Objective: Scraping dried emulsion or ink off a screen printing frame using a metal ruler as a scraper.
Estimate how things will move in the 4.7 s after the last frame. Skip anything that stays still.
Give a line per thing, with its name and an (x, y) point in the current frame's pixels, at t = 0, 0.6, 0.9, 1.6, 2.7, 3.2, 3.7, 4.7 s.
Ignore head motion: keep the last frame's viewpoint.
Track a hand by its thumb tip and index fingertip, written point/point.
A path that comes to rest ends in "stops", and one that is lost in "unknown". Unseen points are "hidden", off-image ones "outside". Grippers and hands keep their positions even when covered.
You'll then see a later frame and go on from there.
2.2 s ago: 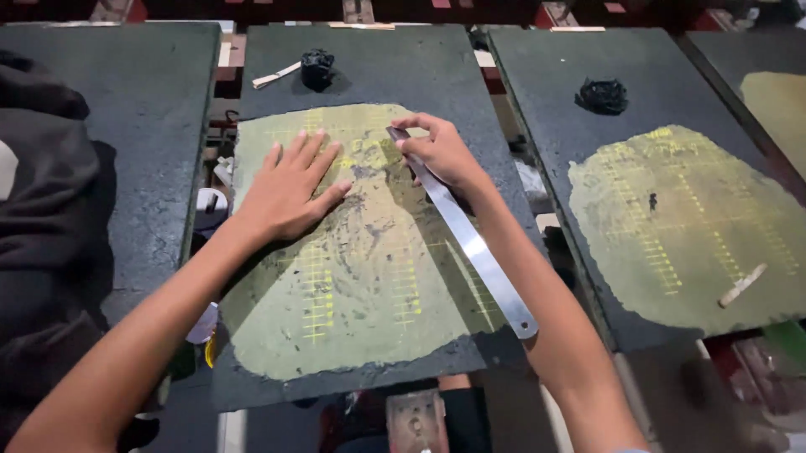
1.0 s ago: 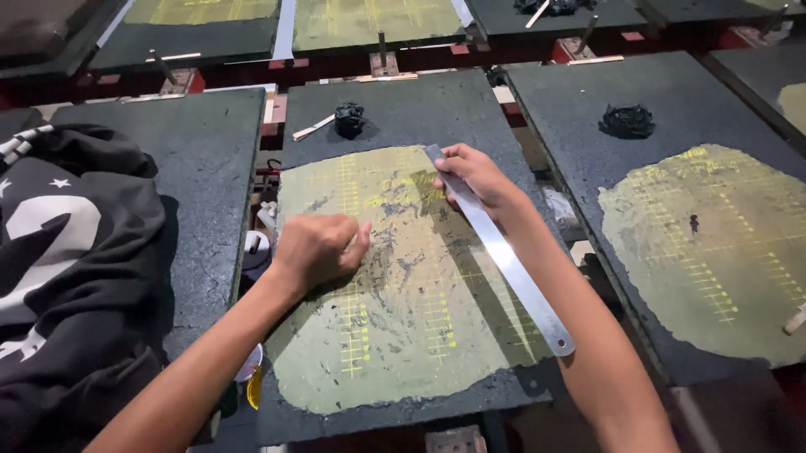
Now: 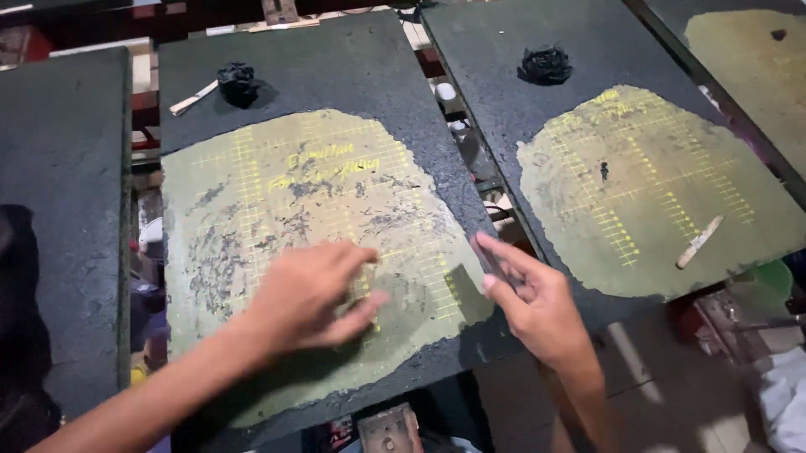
steel ruler: (535, 330) (332, 249) (293, 254) (299, 238) (302, 231) (289, 256) (324, 255) (335, 248)
left hand: (383, 295)/(376, 267) (371, 188)/(400, 171) (389, 229)/(389, 206) (416, 227)/(420, 190) (416, 201)/(434, 180) (419, 239)/(432, 194) (432, 212)/(443, 188) (428, 211)/(450, 199)
right hand: (489, 278)/(480, 233) (450, 82)/(461, 57) (477, 95)/(477, 103) (469, 106)/(471, 118) (459, 116)/(465, 124) (466, 115)/(469, 125) (450, 119)/(463, 129) (452, 121)/(466, 130)

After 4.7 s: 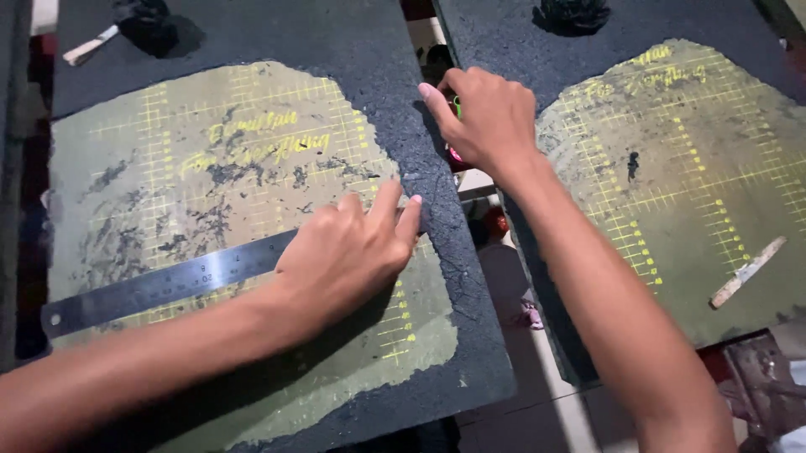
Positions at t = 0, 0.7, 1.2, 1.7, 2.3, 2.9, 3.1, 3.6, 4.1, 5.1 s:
steel ruler: (236, 266) (230, 296) (207, 312) (219, 331) (216, 330) (229, 324) (243, 300) (217, 306) (229, 326) (222, 338)
left hand: (373, 215)/(404, 199) (379, 231)/(414, 206) (399, 255)/(418, 205) (386, 252)/(428, 227) (365, 272)/(414, 232) (393, 259)/(448, 242) (404, 256)/(457, 234) (375, 257)/(423, 234) (417, 246)/(443, 242) (424, 246)/(406, 280)
right hand: (423, 85)/(446, 97) (418, 90)/(452, 106) (432, 82)/(455, 107) (417, 90)/(451, 112) (421, 87)/(460, 118) (410, 100)/(454, 120) (419, 93)/(457, 120) stops

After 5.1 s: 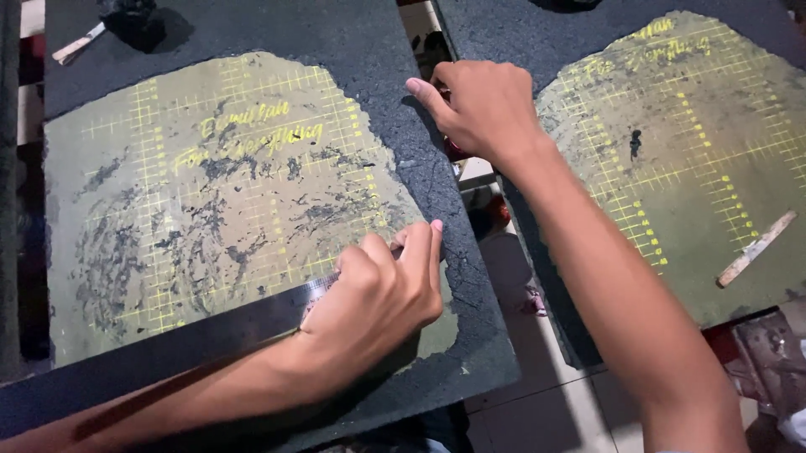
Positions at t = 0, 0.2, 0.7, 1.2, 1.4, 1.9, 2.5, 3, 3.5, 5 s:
steel ruler: (217, 333) (215, 306) (208, 324) (231, 338) (216, 301) (204, 310) (220, 319) (207, 330) (208, 348) (224, 362)
left hand: (420, 234)/(404, 269) (416, 232)/(409, 249) (395, 238)/(390, 252) (421, 231)/(403, 270) (378, 243)/(418, 207) (416, 297)/(425, 244) (408, 276)/(440, 248) (431, 314)/(425, 265) (426, 315)/(432, 280) (443, 332)/(442, 285)

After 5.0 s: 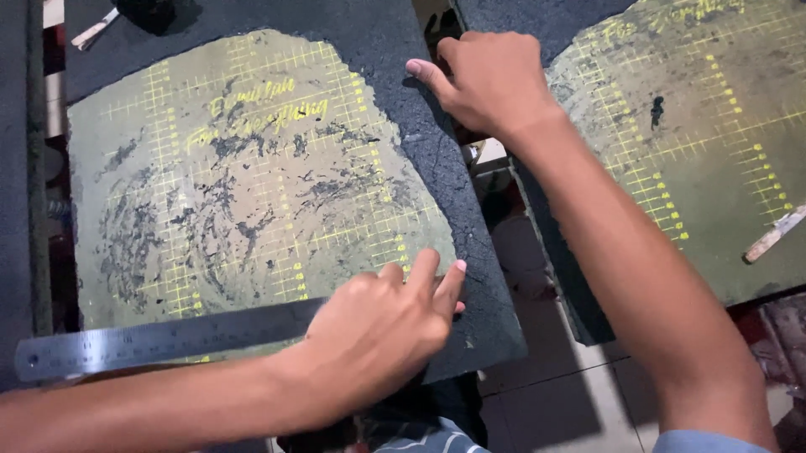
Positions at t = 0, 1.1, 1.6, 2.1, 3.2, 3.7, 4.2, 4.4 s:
steel ruler: (239, 330) (247, 302) (159, 242) (178, 229) (170, 231) (165, 229) (162, 231) (153, 231)
left hand: (451, 306)/(451, 260) (456, 288)/(451, 243) (357, 251)/(350, 188) (330, 248)/(321, 200) (318, 242)/(309, 224) (312, 245)/(305, 226) (309, 252)/(298, 229) (310, 251)/(295, 229)
right hand: (413, 65)/(461, 80) (412, 69)/(457, 78) (401, 61)/(453, 72) (373, 171)/(411, 49) (347, 154)/(383, 42) (348, 143)/(367, 39) (363, 137)/(378, 36) (374, 128)/(411, 41)

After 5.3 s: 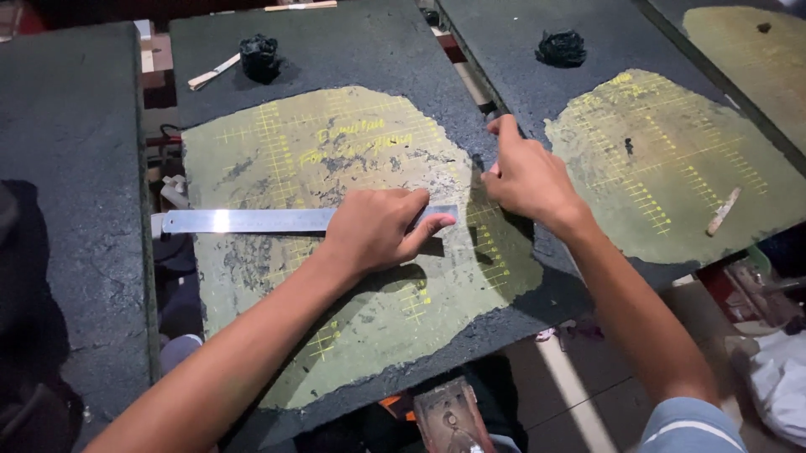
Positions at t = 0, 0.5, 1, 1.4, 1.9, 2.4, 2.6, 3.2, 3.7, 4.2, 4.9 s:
left hand: (448, 222)/(416, 219) (449, 222)/(416, 219) (449, 221)/(414, 219) (449, 223)/(414, 219) (454, 234)/(411, 220) (457, 235)/(412, 215) (458, 236)/(413, 217) (457, 236)/(412, 218) (457, 236)/(412, 219) (454, 233)/(411, 217) (453, 231)/(410, 217)
right hand: (489, 177)/(493, 131) (493, 182)/(487, 162) (482, 179)/(498, 151) (483, 170)/(493, 158) (495, 147)/(515, 138) (473, 170)/(496, 181) (478, 168)/(498, 177) (466, 159)/(503, 180) (473, 154)/(495, 172) (471, 171)/(499, 171) (480, 155)/(502, 165)

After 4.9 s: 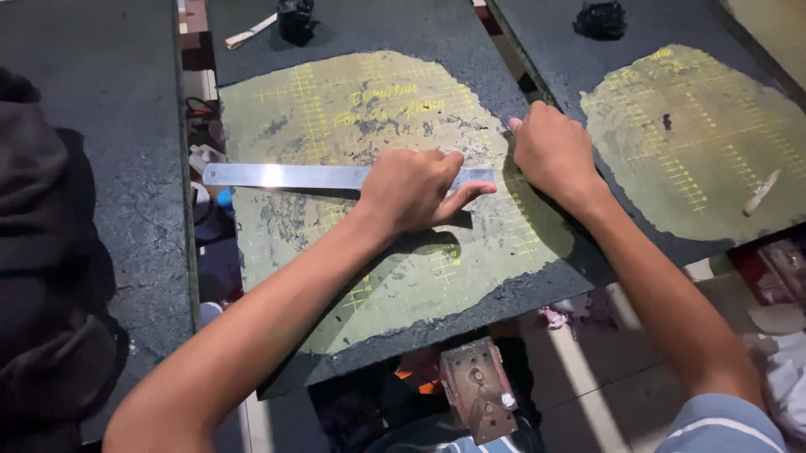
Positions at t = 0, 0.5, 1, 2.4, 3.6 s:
steel ruler: (349, 177) (344, 177) (347, 176) (350, 176) (370, 176)
left hand: (487, 190)/(442, 178) (487, 189)/(441, 177) (487, 187)/(441, 179) (488, 188)/(439, 185) (488, 165)/(468, 151)
right hand: (513, 123)/(533, 135) (499, 132)/(516, 144) (509, 126)/(529, 146) (506, 127)/(537, 147) (521, 127)/(552, 137)

